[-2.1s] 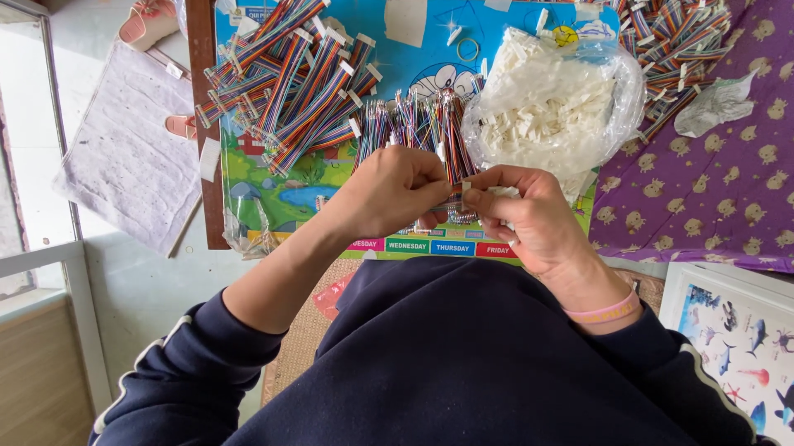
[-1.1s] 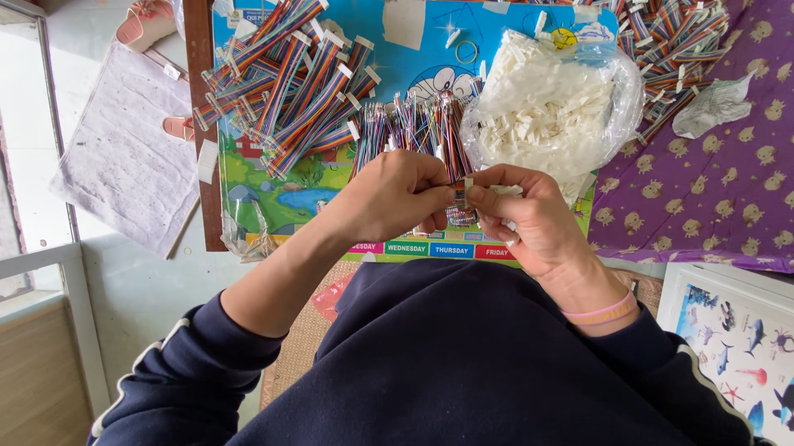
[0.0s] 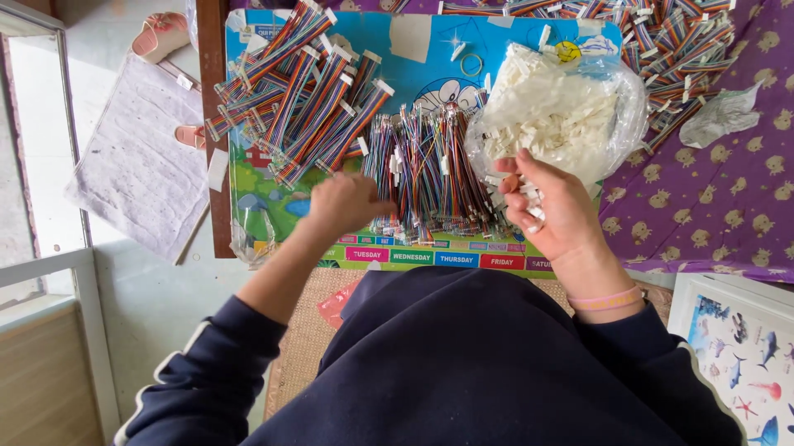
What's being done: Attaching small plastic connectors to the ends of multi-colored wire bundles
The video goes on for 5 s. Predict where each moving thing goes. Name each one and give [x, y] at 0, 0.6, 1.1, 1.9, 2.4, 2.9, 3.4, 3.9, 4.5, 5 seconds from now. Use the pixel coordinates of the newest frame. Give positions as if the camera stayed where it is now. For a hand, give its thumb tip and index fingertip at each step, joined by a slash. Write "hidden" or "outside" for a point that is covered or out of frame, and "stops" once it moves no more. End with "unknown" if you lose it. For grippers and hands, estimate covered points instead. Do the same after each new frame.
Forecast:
multi-colored ribbon cable: hidden hidden hidden [459, 166] [461, 148] [458, 142] [450, 166] [439, 221] [432, 220] [436, 242]
handful of white plastic connectors: [530, 198] [505, 211] [519, 204] [505, 233] [521, 244] [519, 221] [527, 224] [529, 209] [528, 206] [530, 215]
left hand: [399, 205]/[372, 204] [386, 213]/[365, 218] [430, 196]/[415, 204] [456, 201]/[449, 215] [480, 189]/[475, 201] [487, 163]/[495, 172] [446, 89]/[464, 93] [495, 187]/[495, 198] [487, 183]/[485, 193] [486, 226]/[489, 233]
right hand: [519, 151]/[500, 164] [478, 172]/[462, 182] [495, 164]/[481, 173] [476, 207]/[467, 219] [492, 213]/[479, 222] [479, 223]/[477, 226] [483, 224]/[477, 232] [499, 155]/[494, 173] [517, 154]/[476, 155] [506, 184]/[492, 171]

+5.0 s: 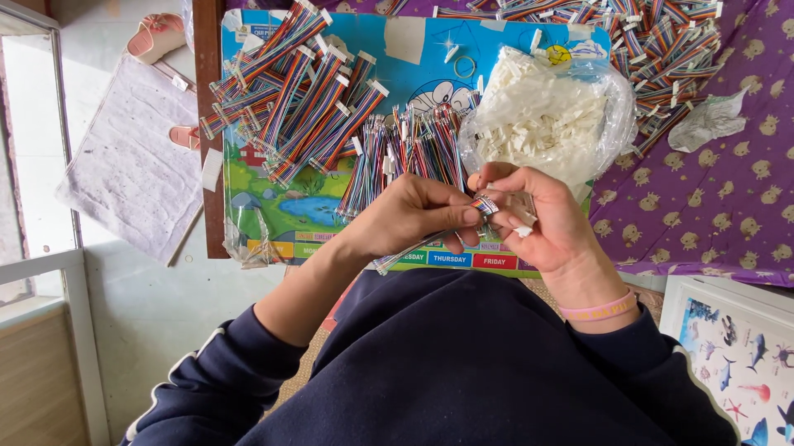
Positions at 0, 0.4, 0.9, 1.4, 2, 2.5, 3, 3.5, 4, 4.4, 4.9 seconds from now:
multi-colored ribbon cable: [428, 238] [425, 229] [419, 234] [405, 217] [404, 219] [405, 221] [405, 224] [406, 226] [404, 229] [400, 230] [397, 236]
handful of white plastic connectors: [521, 213] [519, 214] [518, 227] [527, 231] [533, 219] [534, 222] [535, 226] [535, 229] [533, 232] [527, 230] [511, 215]
small white plastic connector: [491, 193] [489, 181] [476, 184] [480, 200] [478, 201] [479, 206] [481, 210] [482, 215] [479, 218] [474, 217] [468, 213]
left hand: [478, 222]/[480, 229] [475, 209]/[477, 217] [476, 230]/[480, 232] [462, 217]/[462, 222] [461, 216]/[458, 223] [464, 221]/[460, 228] [463, 224]/[460, 230] [463, 227]/[464, 233] [460, 231]/[462, 237] [458, 231]/[460, 237] [455, 225]/[454, 239]
right hand: [498, 182]/[484, 169] [494, 184]/[479, 171] [478, 195]/[463, 175] [489, 215]/[480, 195] [489, 212]/[477, 192] [489, 213]/[474, 195] [492, 219]/[477, 200] [493, 223]/[479, 204] [489, 224]/[474, 205] [483, 223]/[473, 206] [472, 222]/[468, 208]

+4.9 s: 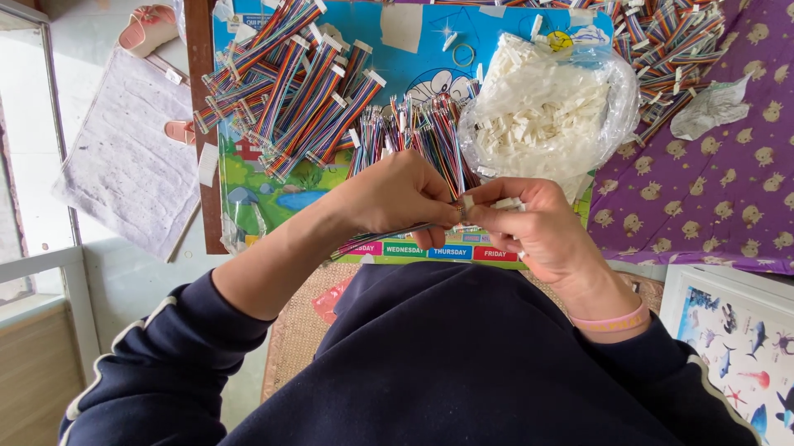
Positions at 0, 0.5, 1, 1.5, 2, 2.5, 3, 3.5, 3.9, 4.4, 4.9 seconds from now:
multi-colored ribbon cable: [395, 232] [430, 222] [425, 206] [418, 181] [401, 166] [384, 151] [322, 129] stops
multi-colored ribbon cable: hidden hidden hidden hidden hidden hidden hidden [444, 135] [438, 111] [437, 118] [436, 205]
handful of white plastic connectors: [511, 208] [504, 206] [503, 203] [514, 220] [522, 222] [519, 226] [509, 234] [500, 242] [500, 229] [508, 207] [535, 209]
small white plastic connector: [466, 207] [464, 201] [469, 196] [476, 182] [480, 177] [459, 165] [365, 89] stops
left hand: [453, 219]/[452, 233] [444, 212]/[445, 235] [455, 200]/[447, 227] [462, 186]/[445, 180] [455, 192]/[439, 190] [443, 165]/[432, 171] [434, 193]/[425, 199] [452, 204]/[452, 210] [469, 189]/[481, 208] [457, 142]/[472, 148] [482, 144]/[482, 158]
right hand: [471, 216]/[467, 202] [463, 211]/[462, 199] [468, 206]/[467, 196] [479, 192]/[477, 182] [486, 189]/[478, 181] [476, 177]/[468, 179] [456, 223]/[483, 252] [460, 210]/[454, 218] [464, 195]/[463, 202] [466, 208]/[469, 217] [509, 147]/[499, 168]

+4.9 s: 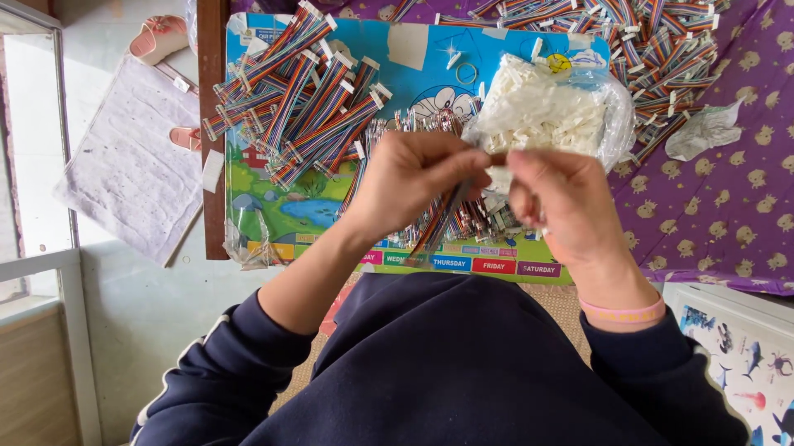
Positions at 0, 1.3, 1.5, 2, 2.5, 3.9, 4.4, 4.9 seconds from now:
multi-colored ribbon cable: [442, 213] [442, 230] [440, 228] [433, 236] [426, 241] [442, 223] [455, 219] [413, 235]
handful of white plastic connectors: [537, 219] [523, 217] [520, 218] [518, 225] [514, 230] [523, 236] [525, 230] [537, 234]
small white plastic connector: hidden hidden hidden hidden hidden hidden [483, 186] [489, 207]
left hand: [488, 155]/[487, 169] [485, 186]/[479, 206] [484, 187]/[478, 207] [485, 196]/[482, 216] [486, 203]/[481, 217] [477, 197]/[481, 210] [478, 210]/[489, 202] [465, 230]/[468, 235]
right hand: [513, 160]/[503, 180] [501, 156]/[487, 165] [500, 160]/[484, 170] [484, 166]/[479, 167] [479, 167]/[473, 170] [491, 188]/[491, 175] [495, 189]/[481, 189] [500, 208]/[487, 197]

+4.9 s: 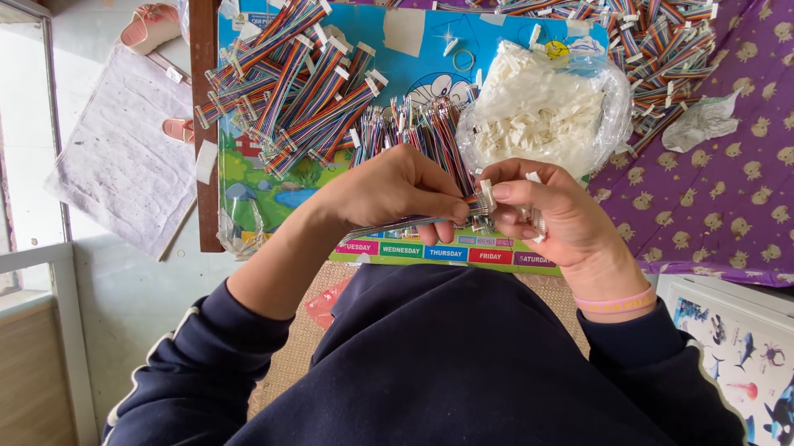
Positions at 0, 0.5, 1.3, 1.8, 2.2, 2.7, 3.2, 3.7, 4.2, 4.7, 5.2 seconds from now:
multi-colored ribbon cable: [409, 222] [404, 216] [402, 222] [398, 227] [399, 226] [404, 230] [405, 231] [453, 213] [453, 215] [452, 211] [405, 213]
handful of white plastic connectors: [535, 219] [542, 227] [542, 232] [532, 236] [528, 231] [524, 223] [521, 219] [513, 217] [507, 215] [508, 212] [517, 213]
small white plastic connector: [486, 193] [484, 200] [482, 206] [475, 208] [474, 210] [472, 212] [471, 210] [468, 207] [464, 212] [464, 207] [467, 205]
left hand: [461, 215]/[464, 221] [462, 218]/[464, 220] [461, 222]/[462, 226] [455, 224]/[458, 227] [455, 222]/[458, 228] [453, 224]/[455, 235] [456, 223]/[454, 233] [450, 221]/[447, 236] [455, 220]/[451, 236] [450, 215]/[448, 237] [442, 183]/[444, 202]
right hand: [497, 194]/[484, 183] [495, 202]/[481, 187] [492, 212]/[479, 196] [482, 214]/[474, 201] [481, 215]/[476, 202] [477, 217]/[473, 206] [476, 217]/[472, 207] [468, 213]/[468, 203] [463, 217]/[462, 205] [461, 209]/[461, 199] [467, 211]/[467, 200]

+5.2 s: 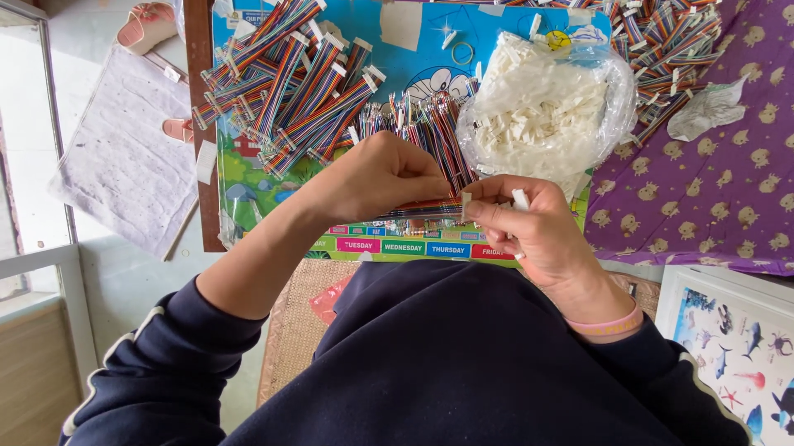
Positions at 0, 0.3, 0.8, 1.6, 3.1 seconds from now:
multi-colored ribbon cable: [403, 213] [408, 218] [400, 225] [401, 204] [402, 182]
handful of white plastic connectors: [517, 211] [523, 218] stops
small white plastic connector: [466, 203] [474, 202] [474, 207] [480, 193] [483, 180]
left hand: [440, 182]/[443, 201] [447, 194]/[445, 208] [454, 195]/[447, 211] [464, 180]/[451, 196] [473, 193]/[449, 193]
right hand: [467, 210]/[467, 198] [475, 209]/[472, 198] [476, 213]/[473, 202] [481, 198]/[479, 192] [489, 188]/[483, 182]

